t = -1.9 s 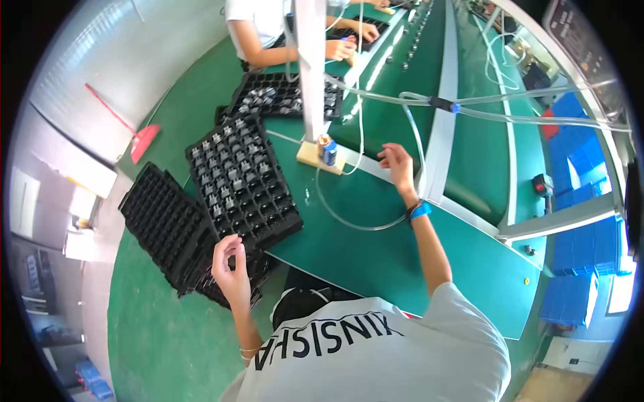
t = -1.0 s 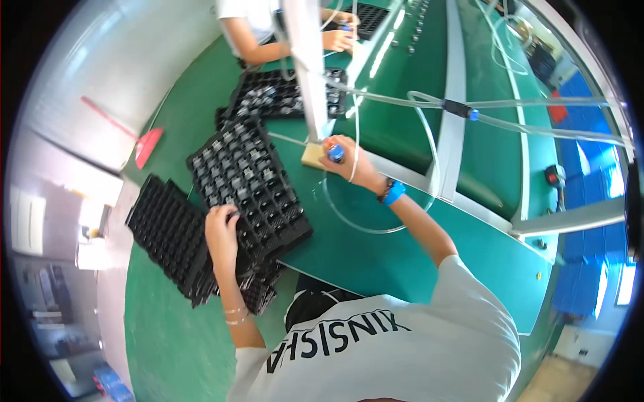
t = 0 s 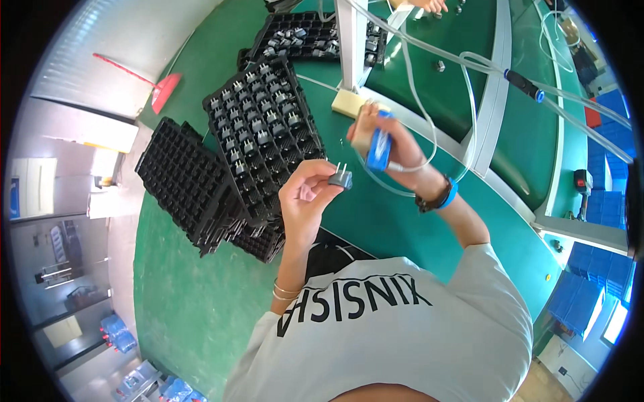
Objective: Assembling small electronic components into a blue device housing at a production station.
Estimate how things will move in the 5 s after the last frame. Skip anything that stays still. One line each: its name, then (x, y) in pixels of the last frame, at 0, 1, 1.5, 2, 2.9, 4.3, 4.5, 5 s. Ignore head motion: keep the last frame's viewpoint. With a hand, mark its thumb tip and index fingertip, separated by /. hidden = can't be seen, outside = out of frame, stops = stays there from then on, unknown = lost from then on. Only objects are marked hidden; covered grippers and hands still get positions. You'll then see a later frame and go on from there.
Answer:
blue handheld tester with white cable: (376, 143) (373, 98) (371, 99) (446, 67) (368, 159) (372, 95) (409, 76) (436, 73)
small dark two-prong plug: (341, 179) hidden hidden hidden (449, 52) stops
small dark two-prong plug: hidden (238, 167) (243, 164) (289, 177) (350, 182) hidden hidden hidden
small dark two-prong plug: hidden hidden hidden hidden hidden (306, 136) (300, 165) (323, 173)
left hand: (340, 189)/(331, 169) (241, 173)/(238, 160) (238, 171)/(235, 163) (280, 185)/(276, 169) (349, 191)/(344, 175) (295, 144)/(293, 132) (290, 176)/(287, 163) (321, 184)/(312, 167)
right hand: (379, 116)/(356, 117) (364, 105)/(369, 94) (358, 113)/(368, 88) (438, 66)/(448, 59) (364, 143)/(347, 151) (359, 107)/(372, 84) (397, 73)/(405, 67) (427, 67)/(431, 67)

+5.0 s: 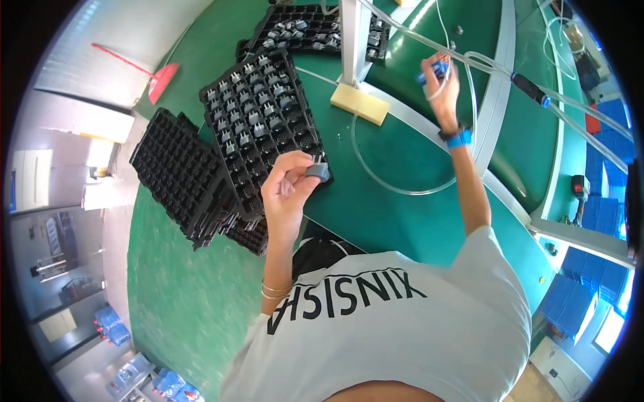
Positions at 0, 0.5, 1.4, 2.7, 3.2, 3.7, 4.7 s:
blue handheld tester with white cable: (437, 70) (360, 156) (371, 94) (366, 95) (439, 62) (394, 115) (371, 95)
small dark two-prong plug: (318, 171) (340, 180) hidden hidden hidden (460, 26) (460, 26)
small dark two-prong plug: hidden hidden hidden (283, 125) (320, 208) (344, 185) hidden
left hand: (317, 180)/(308, 162) (342, 188)/(338, 170) (324, 182)/(309, 161) (270, 128)/(270, 123) (298, 200)/(298, 183) (340, 189)/(330, 171) (259, 137)/(260, 127)
right hand: (428, 64)/(431, 64) (359, 144)/(340, 143) (362, 105)/(370, 90) (353, 115)/(365, 86) (430, 60)/(440, 55) (388, 115)/(381, 105) (361, 103)/(367, 87)

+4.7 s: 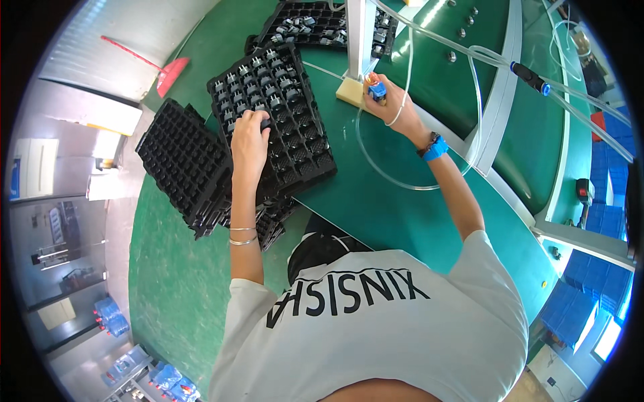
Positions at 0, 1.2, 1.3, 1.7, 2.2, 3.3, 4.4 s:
blue handheld tester with white cable: (376, 89) (450, 60) (450, 61) (376, 112) (361, 143) (375, 90) (392, 105)
small dark two-prong plug: (264, 122) (243, 154) (246, 154) (316, 155) (329, 169) hidden (435, 54)
small dark two-prong plug: hidden hidden hidden hidden hidden (247, 129) (337, 160)
left hand: (265, 128)/(266, 118) (237, 158)/(233, 146) (245, 162)/(237, 150) (328, 165)/(322, 148) (341, 177)/(334, 158) (244, 131)/(243, 123) (338, 174)/(328, 154)
right hand: (367, 97)/(372, 82) (440, 56)/(451, 51) (442, 59)/(453, 55) (376, 108)/(364, 99) (358, 134)/(340, 135) (363, 108)/(374, 78) (395, 98)/(382, 95)

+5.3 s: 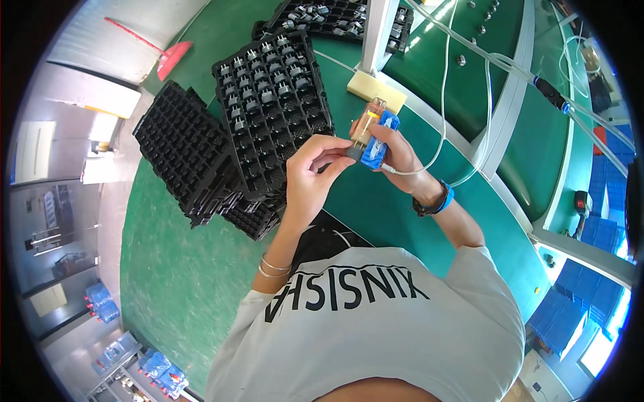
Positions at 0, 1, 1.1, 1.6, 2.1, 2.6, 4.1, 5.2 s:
blue handheld tester with white cable: (375, 136) (389, 86) (389, 86) (463, 65) (391, 115) (388, 125) (463, 61) (389, 116)
small dark two-prong plug: (354, 153) hidden hidden hidden (482, 30) stops
small dark two-prong plug: hidden (241, 122) (249, 127) (305, 156) (352, 152) (363, 139) hidden (476, 45)
small dark two-prong plug: hidden hidden hidden hidden hidden hidden (327, 130) (367, 138)
left hand: (351, 162)/(347, 143) (234, 128)/(235, 121) (241, 129)/(242, 120) (300, 163)/(295, 144) (349, 164)/(343, 142) (354, 149)/(343, 125) (319, 130)/(323, 115) (367, 148)/(361, 127)
right hand: (375, 129)/(354, 129) (377, 102)/(389, 72) (378, 102)/(389, 72) (453, 62)/(464, 59) (402, 92)/(379, 89) (388, 116)/(371, 110) (450, 59)/(460, 55) (387, 107)/(365, 112)

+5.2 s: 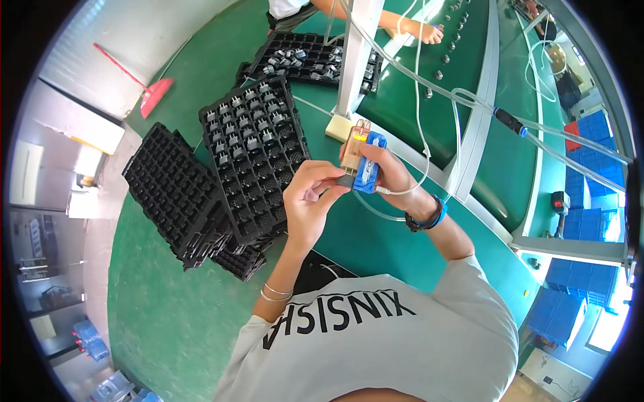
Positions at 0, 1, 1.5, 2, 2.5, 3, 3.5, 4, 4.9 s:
blue handheld tester with white cable: (364, 158) (385, 172) (386, 170) (395, 147) (364, 125) (370, 129) (374, 126) (429, 103) (412, 129)
black tray with many plugs: (255, 157) (257, 156) (265, 141) (281, 115) (282, 71) (276, 65) stops
black tray partly filled with plugs: hidden hidden hidden (275, 177) (275, 177) (275, 177) (275, 177) (275, 177) (266, 160)
small dark two-prong plug: (345, 181) (374, 190) (375, 184) (382, 149) hidden hidden hidden hidden hidden
left hand: (346, 190)/(340, 172) (203, 118)/(198, 121) (218, 87)/(215, 89) (243, 79)/(231, 73) (252, 113)/(237, 96) (259, 165)/(252, 147) (253, 152)/(249, 136) (255, 149)/(254, 138) (261, 143)/(260, 133)
right hand: (362, 151)/(342, 156) (390, 159)/(367, 161) (388, 159)/(366, 162) (402, 136)/(385, 137) (355, 127)/(364, 121) (355, 138)/(368, 114) (357, 133)/(369, 118) (423, 98)/(431, 96) (402, 122)/(404, 120)

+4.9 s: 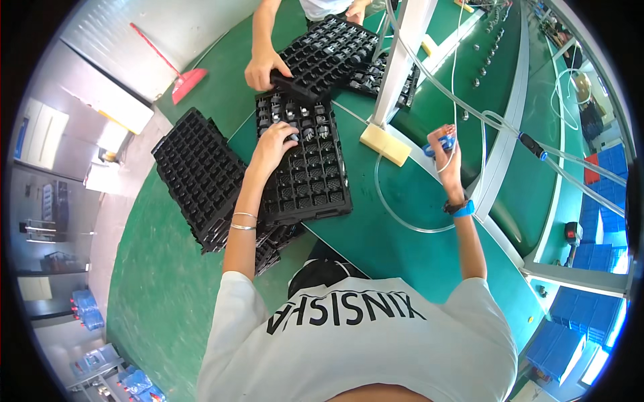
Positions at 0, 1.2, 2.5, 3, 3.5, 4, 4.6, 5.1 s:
blue handheld tester with white cable: (442, 145) (396, 170) (399, 137) (397, 137) (396, 137) (396, 137) (459, 118) (416, 153)
small dark two-prong plug: (292, 137) (363, 190) hidden hidden hidden hidden hidden (462, 120)
small dark two-prong plug: hidden (328, 132) (328, 132) (328, 132) (328, 132) (326, 129) (342, 176) (370, 199)
left hand: (296, 142)/(295, 132) (366, 199)/(364, 178) (353, 204)/(348, 190) (351, 206)/(347, 194) (311, 142)/(308, 127) (320, 138)/(320, 123) (331, 186)/(333, 166) (360, 204)/(357, 190)
right hand: (433, 137)/(434, 135) (403, 155)/(382, 155) (389, 141)/(398, 132) (383, 149)/(398, 128) (380, 152)/(397, 127) (379, 150)/(396, 125) (453, 113)/(463, 108) (423, 139)/(412, 135)

